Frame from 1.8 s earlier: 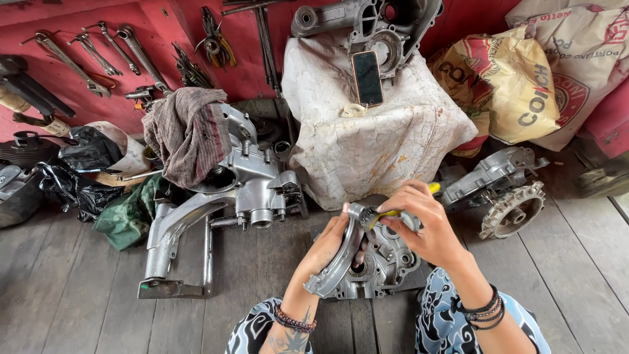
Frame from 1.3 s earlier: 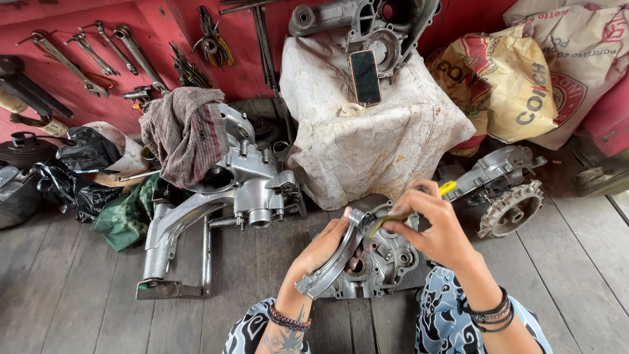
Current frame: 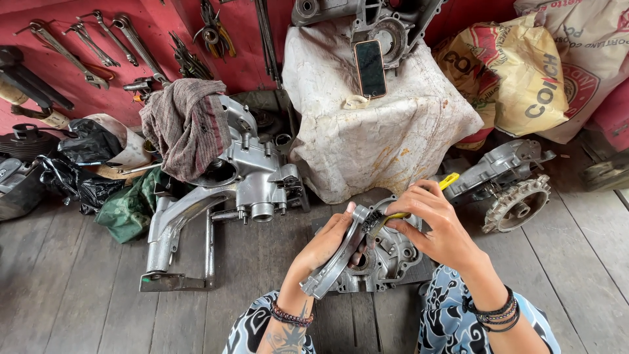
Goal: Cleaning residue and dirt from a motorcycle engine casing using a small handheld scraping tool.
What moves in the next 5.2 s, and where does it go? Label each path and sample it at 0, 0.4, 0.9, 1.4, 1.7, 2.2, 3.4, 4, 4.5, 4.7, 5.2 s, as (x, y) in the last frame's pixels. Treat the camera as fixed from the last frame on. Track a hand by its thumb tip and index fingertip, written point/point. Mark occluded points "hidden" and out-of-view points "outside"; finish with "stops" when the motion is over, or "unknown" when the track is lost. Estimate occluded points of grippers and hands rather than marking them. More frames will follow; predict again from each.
yellow-handled wire brush: (412, 204) (417, 201) (422, 195) (411, 207) (422, 203) (415, 206) (414, 206) (413, 207) (423, 201) (413, 207) (412, 209)
left hand: (356, 201)/(361, 244) (357, 198)/(363, 246) (360, 200)/(365, 246) (359, 200)/(365, 229) (360, 201)/(366, 249) (359, 198)/(363, 246) (357, 201)/(362, 238) (359, 200)/(364, 243) (359, 200)/(366, 246) (359, 199)/(363, 244) (357, 198)/(362, 234)
right hand: (386, 218)/(383, 213) (389, 215)/(396, 208) (393, 215)/(406, 214) (383, 225)/(396, 223) (393, 218)/(403, 216) (387, 218)/(399, 219) (387, 221)/(398, 220) (384, 221)/(395, 223) (391, 215)/(404, 214) (384, 223)/(395, 223) (381, 226)/(394, 226)

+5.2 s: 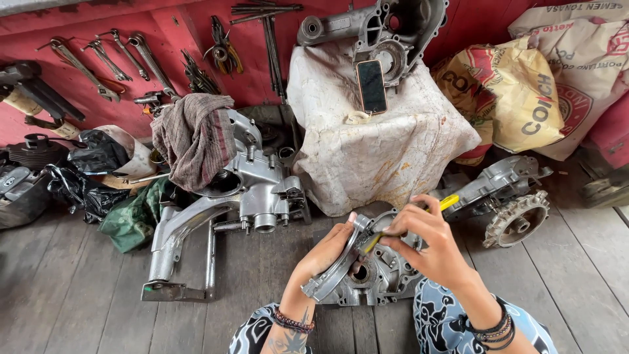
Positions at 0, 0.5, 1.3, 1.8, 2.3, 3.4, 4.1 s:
yellow-handled wire brush: (410, 221) (418, 216) (411, 220) (410, 221) (422, 214) (415, 217) (425, 211)
left hand: (357, 211)/(362, 247) (362, 214)/(369, 253) (358, 212)/(364, 240) (348, 206)/(359, 235) (346, 208)/(358, 237) (344, 211)/(356, 215) (348, 215)/(364, 204)
right hand: (380, 238)/(392, 238) (391, 228)/(402, 229) (383, 235)/(392, 235) (378, 231)/(387, 230) (388, 219)/(396, 218) (383, 226)/(388, 228) (393, 219)/(398, 219)

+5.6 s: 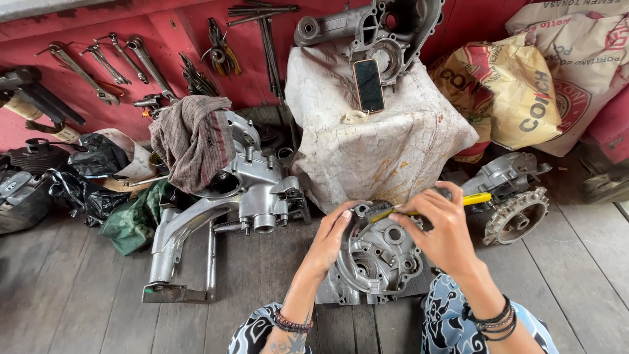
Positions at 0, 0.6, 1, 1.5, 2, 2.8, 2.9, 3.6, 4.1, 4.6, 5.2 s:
yellow-handled wire brush: (428, 206) (427, 206) (414, 215) (424, 209) (430, 205) (425, 208) (427, 207) (422, 209) (426, 207) (432, 203) (427, 206)
left hand: (347, 211)/(367, 201) (345, 212)/(359, 203) (344, 211)/(344, 210) (344, 209)/(358, 212) (354, 217)/(354, 210) (366, 226)/(361, 217) stops
right hand: (394, 215)/(401, 215) (392, 215)/(398, 214) (383, 224)/(384, 224) (391, 216)/(395, 216) (396, 219)/(405, 217) (382, 229)/(399, 220) (382, 227)/(398, 221) (374, 234)/(392, 224) (379, 229)/(393, 224) (387, 224)/(403, 217) (380, 228)/(394, 221)

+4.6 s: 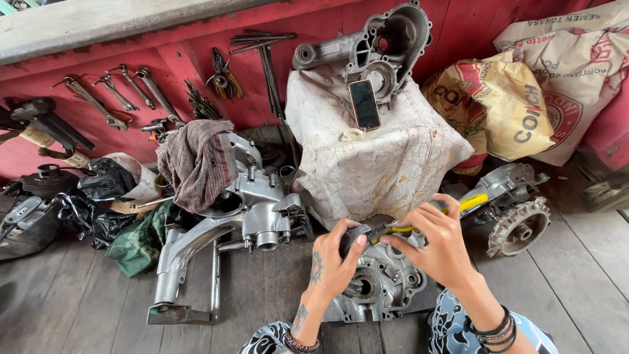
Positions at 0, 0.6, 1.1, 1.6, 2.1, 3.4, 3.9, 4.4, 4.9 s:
yellow-handled wire brush: (428, 217) (424, 220) (414, 227) (425, 216) (411, 227) (438, 211) (427, 214) (421, 218) (414, 228)
curved silver engine casing piece: (350, 260) (350, 260) (350, 257) (349, 258) (348, 257) (349, 260) (343, 267) (349, 272) (343, 272)
left hand: (364, 237)/(360, 233) (364, 237)/(360, 232) (362, 233)/(359, 232) (364, 234)/(360, 232) (361, 233)/(357, 232) (375, 242)/(360, 230) (342, 221)/(353, 229) (357, 228)/(379, 230) (353, 232)/(371, 232)
right hand: (385, 238)/(400, 231) (379, 243)/(393, 235) (371, 250)/(390, 240) (384, 239)/(401, 229) (370, 250)/(389, 240) (395, 224)/(413, 219) (384, 233)/(400, 223) (380, 250)/(390, 227) (372, 259)/(380, 237)

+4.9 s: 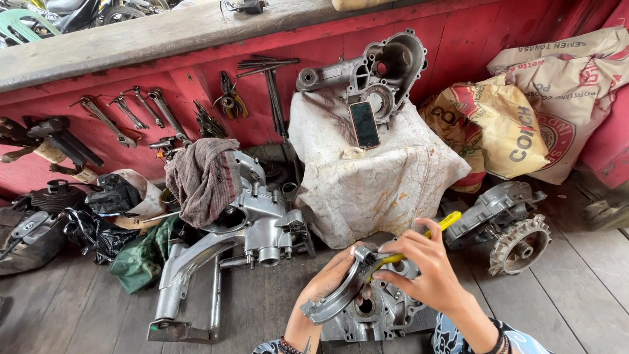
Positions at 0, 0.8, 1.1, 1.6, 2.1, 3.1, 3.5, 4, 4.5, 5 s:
yellow-handled wire brush: (414, 245) (418, 244) (412, 247) (410, 245) (405, 250) (414, 244) (408, 248) (414, 244) (410, 248) (433, 235)
left hand: (355, 249)/(373, 249) (353, 249)/(374, 252) (353, 249)/(366, 260) (343, 242)/(369, 260) (349, 245)/(366, 272) (349, 245)/(365, 282) (349, 245)/(367, 278) (350, 244)/(371, 280) (351, 244)/(365, 270) (364, 253)/(373, 250)
right hand: (374, 275)/(381, 254) (379, 273)/(386, 249) (374, 275)/(381, 252) (373, 269)/(380, 245) (370, 277)/(377, 251) (375, 268)/(385, 245) (369, 274)/(377, 252) (375, 270)/(384, 247) (370, 274)/(380, 251) (387, 253)/(399, 236)

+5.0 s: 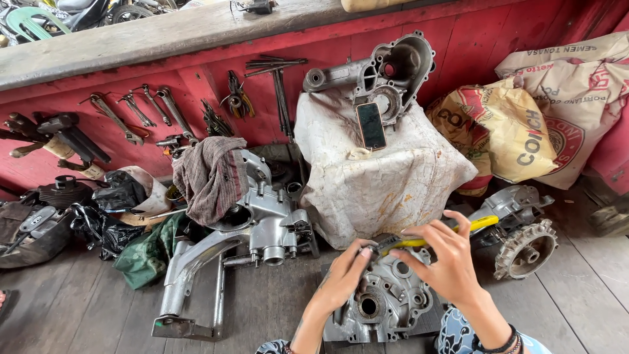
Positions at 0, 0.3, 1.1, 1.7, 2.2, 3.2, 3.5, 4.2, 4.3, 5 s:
left hand: (368, 252)/(377, 250) (372, 255)/(379, 250) (364, 265)/(381, 255) (368, 265)/(383, 256) (368, 264)/(385, 257) (367, 263)/(382, 252) (365, 261)/(381, 251) stops
right hand: (391, 252)/(403, 235) (392, 257)/(404, 251) (379, 269)/(394, 249) (382, 265)/(397, 249) (383, 262)/(399, 246) (389, 257)/(406, 245) (387, 257)/(404, 243) (377, 267)/(393, 249) (383, 260)/(400, 246) (383, 256)/(399, 243)

